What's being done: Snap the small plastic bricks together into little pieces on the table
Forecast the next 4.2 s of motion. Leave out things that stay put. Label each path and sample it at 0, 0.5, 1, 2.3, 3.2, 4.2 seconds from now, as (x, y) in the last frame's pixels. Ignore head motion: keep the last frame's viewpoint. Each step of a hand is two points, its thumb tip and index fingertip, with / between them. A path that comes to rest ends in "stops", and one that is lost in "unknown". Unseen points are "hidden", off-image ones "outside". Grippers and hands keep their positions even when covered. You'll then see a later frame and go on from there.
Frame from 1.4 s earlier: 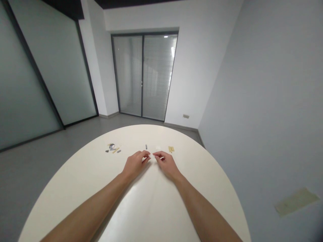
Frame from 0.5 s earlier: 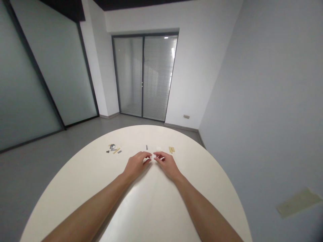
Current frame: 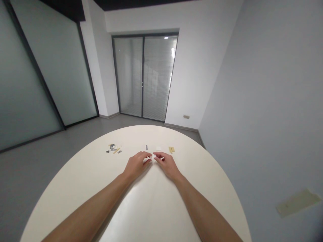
right hand: (155, 157)/(153, 154) (155, 157)/(154, 155) (155, 158)/(155, 155) (154, 158)/(156, 158) (154, 158)/(153, 162) (154, 158)/(153, 160)

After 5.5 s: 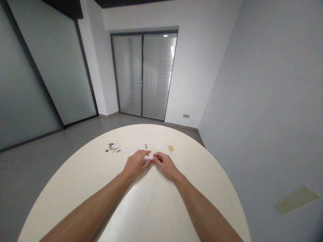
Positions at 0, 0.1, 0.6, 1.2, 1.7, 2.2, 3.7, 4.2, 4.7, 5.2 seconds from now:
white plastic brick piece: (151, 157) (151, 157) (150, 157) (151, 158) (153, 157) (153, 157) (153, 157) (155, 155) (155, 156) (157, 150)
left hand: (150, 159)/(151, 153) (150, 160)/(151, 153) (150, 160)/(152, 153) (150, 159)/(149, 162) (150, 159)/(150, 158) (147, 159)/(151, 156) (148, 159)/(152, 155) (149, 161)/(151, 158) stops
right hand: (154, 158)/(151, 158) (154, 158)/(151, 158) (153, 158)/(151, 159) (153, 158)/(151, 160) (154, 156)/(153, 158) (155, 156)/(154, 157) (154, 158)/(153, 157) (158, 156)/(157, 156) (158, 157)/(157, 158) (160, 151)/(158, 151)

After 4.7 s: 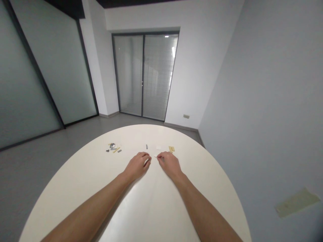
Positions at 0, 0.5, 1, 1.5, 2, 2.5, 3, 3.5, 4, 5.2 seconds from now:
white plastic brick piece: (156, 157) (158, 151) (160, 149) stops
gray plastic brick piece: (113, 149) (113, 149) (113, 149) (113, 149) (113, 149) (113, 149) hidden hidden hidden (151, 158)
left hand: (150, 161)/(152, 161) (150, 161)/(152, 161) (150, 161)/(152, 161) (150, 161)/(152, 160) (150, 161)/(152, 160) (145, 156)/(146, 155) (135, 152)/(127, 146) (135, 152)/(126, 147) (136, 152)/(132, 146) (149, 161)/(152, 155)
right hand: (159, 158)/(158, 158) (160, 151)/(159, 152) (162, 148)/(161, 149) (161, 149)/(161, 149) (161, 150)/(161, 149) (159, 154)/(159, 153) (159, 156)/(160, 155) (160, 157)/(159, 156) (160, 157)/(159, 156) (156, 158)/(154, 158)

